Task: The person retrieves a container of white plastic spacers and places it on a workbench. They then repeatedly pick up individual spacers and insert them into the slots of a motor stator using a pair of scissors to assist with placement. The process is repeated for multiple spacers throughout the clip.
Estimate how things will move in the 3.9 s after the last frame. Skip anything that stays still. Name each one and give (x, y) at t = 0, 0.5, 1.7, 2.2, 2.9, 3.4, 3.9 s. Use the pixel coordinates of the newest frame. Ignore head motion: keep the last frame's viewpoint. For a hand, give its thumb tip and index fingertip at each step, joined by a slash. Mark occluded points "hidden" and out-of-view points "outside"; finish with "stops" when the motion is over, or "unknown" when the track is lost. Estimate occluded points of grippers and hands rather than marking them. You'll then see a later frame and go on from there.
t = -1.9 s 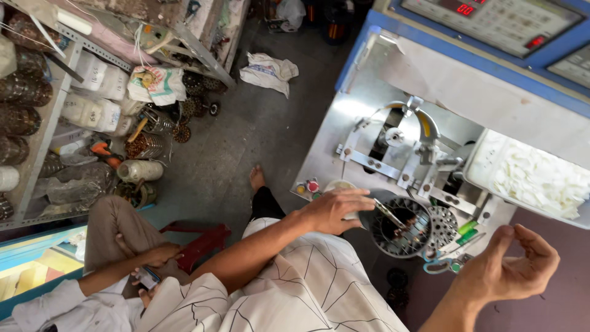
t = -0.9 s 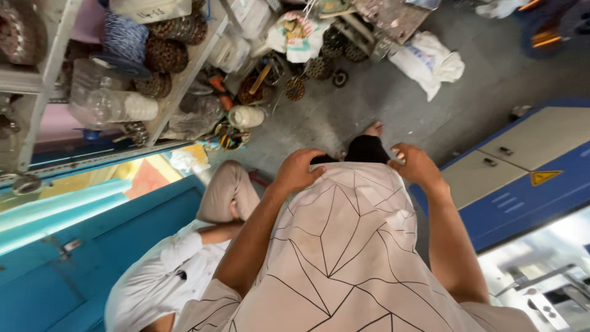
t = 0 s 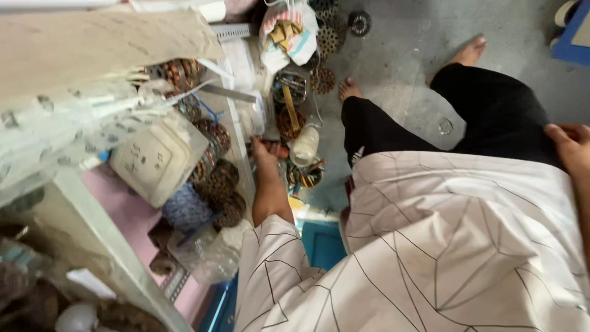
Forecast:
translucent plastic container of white spacers: (251, 123) (248, 116) outside outside outside outside outside
translucent container lid: hidden (259, 120) outside outside outside outside outside
left hand: (246, 111)/(267, 116) (245, 127)/(252, 131) outside outside outside outside outside
right hand: (535, 100)/(550, 94) (546, 86)/(569, 73) outside outside outside outside outside

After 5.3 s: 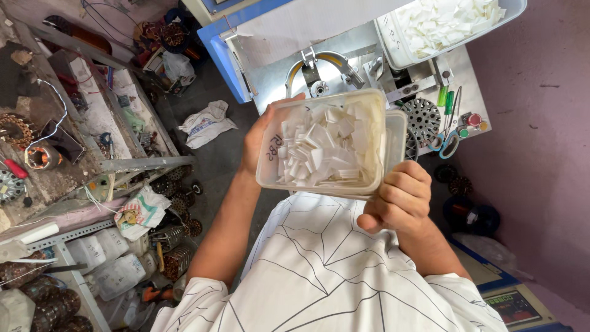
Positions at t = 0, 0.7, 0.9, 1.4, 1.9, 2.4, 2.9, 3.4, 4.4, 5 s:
translucent plastic container of white spacers: (321, 144) (307, 88) (305, 81) (305, 79) (300, 81) (301, 83) (283, 82) (274, 87) stops
left hand: (271, 112)/(295, 105) (277, 72)/(279, 68) (272, 65)/(268, 56) (270, 61)/(272, 56) (264, 74)/(260, 62) (258, 72)/(261, 59) (251, 104)/(260, 96) (252, 114)/(249, 109) (398, 182)/(400, 175) (392, 179)/(398, 173)
right hand: (359, 218)/(379, 201) (318, 98)/(324, 79) (317, 82)/(320, 70) (316, 70)/(316, 66) (322, 78)/(324, 77) (347, 82)/(351, 78) (331, 89)/(332, 84) (319, 105)/(322, 107) (401, 186)/(410, 181) (401, 177)/(405, 168)

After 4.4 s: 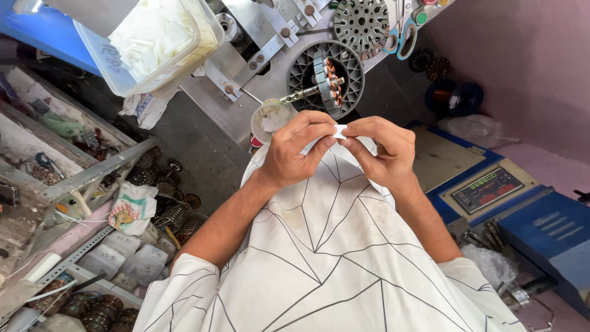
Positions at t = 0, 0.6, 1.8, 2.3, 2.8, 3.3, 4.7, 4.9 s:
small white plastic spacer: (340, 132) (336, 123) (322, 86) (319, 89) hidden hidden (331, 98) (316, 91)
copper-wound motor stator with shaft: (325, 84) (325, 84) (318, 83) (317, 88) (321, 87) (317, 100) (329, 101) (329, 101)
left hand: (334, 138)/(333, 130) (329, 132)/(331, 126) (307, 92)/(310, 88) (306, 96)/(308, 90) (310, 97)/(309, 93) (311, 105)/(306, 102) (328, 103)/(331, 92) (318, 95)/(321, 82)
right hand: (342, 139)/(349, 129) (340, 125)/(339, 115) (331, 84)/(331, 79) (325, 89)/(324, 85) (327, 90)/(326, 88) (327, 105)/(325, 98) (510, 188)/(540, 169) (445, 18)/(455, 7)

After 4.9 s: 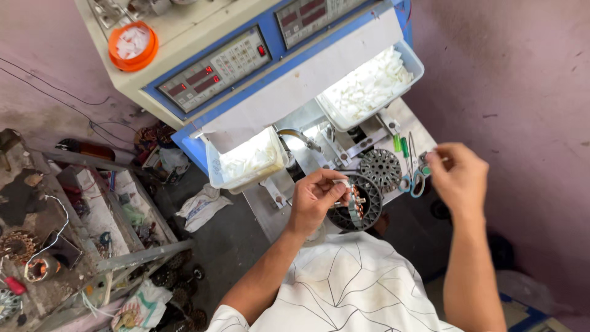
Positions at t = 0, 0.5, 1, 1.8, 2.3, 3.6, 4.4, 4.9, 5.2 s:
blue-handled scissors: (412, 171) (422, 162) (417, 163) (372, 210) (371, 211) (358, 192) (356, 180) stops
small white plastic spacer: (343, 184) (338, 171) (340, 153) (344, 157) (341, 159) (340, 172) (357, 205) (355, 197) (355, 190)
copper-wound motor stator with shaft: (354, 205) (354, 205) (354, 205) (354, 205) (354, 205) (354, 205) (354, 205) (354, 205) (351, 189)
left hand: (344, 186)/(347, 179) (339, 174)/(341, 167) (344, 157)/(344, 143) (347, 160)/(347, 148) (344, 161)/(344, 152) (334, 173)/(338, 175) (351, 210)/(350, 205) (349, 204)/(347, 198) (345, 196)/(343, 188)
right hand: (432, 156)/(438, 151) (410, 179)/(429, 173) (411, 182)/(429, 172) (362, 239)/(363, 231) (359, 238)/(362, 232) (362, 221)/(368, 209) (358, 211)/(361, 206) (360, 202)/(358, 191) (361, 193)/(357, 186)

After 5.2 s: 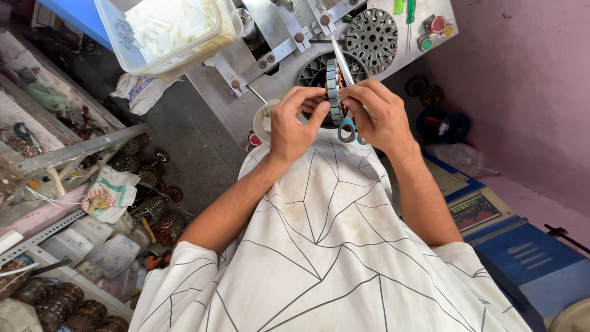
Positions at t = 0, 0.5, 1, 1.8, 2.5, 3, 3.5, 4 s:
blue-handled scissors: (347, 81) (347, 81) (347, 81) (356, 98) (359, 101) (367, 100) (383, 107) (340, 122)
small white plastic spacer: hidden hidden hidden hidden hidden (151, 59) (228, 57) (292, 61)
left hand: (327, 103)/(324, 91) (324, 103)/(325, 93) (325, 104)/(326, 93) (184, 24)/(172, 10) (196, 19)/(190, 7) (149, 59)/(145, 56) (221, 69)/(224, 56) (285, 67)/(285, 57)
right hand: (347, 99)/(344, 90) (346, 104)/(347, 85) (341, 99)/(342, 94) (358, 131)/(372, 120) (362, 135)/(379, 120) (360, 132)/(375, 128) (363, 160)/(370, 138) (331, 173)/(331, 154)

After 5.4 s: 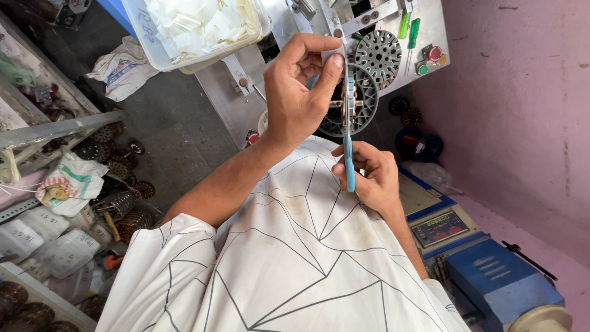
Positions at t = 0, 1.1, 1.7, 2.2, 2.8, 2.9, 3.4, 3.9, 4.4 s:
blue-handled scissors: (348, 120) (370, 101) (386, 96) stops
small white plastic spacer: (334, 55) (359, 94) (363, 129) (369, 127) (370, 130) (369, 132) (364, 130) (367, 93) hidden
left hand: (337, 56)/(339, 44) (352, 89)/(352, 89) (358, 126)/(356, 123) (366, 129)/(363, 112) (362, 137)/(364, 128) (360, 139)/(364, 133) (353, 135)/(359, 132) (358, 138)/(361, 65) (356, 135)/(367, 69)
right hand: (333, 166)/(335, 156) (359, 136)/(369, 124) (365, 135)/(371, 130) (373, 131)/(383, 129) (368, 135)/(379, 127) (368, 136)/(378, 131) (360, 135)/(370, 123) (369, 97)/(374, 88) (361, 104)/(366, 97)

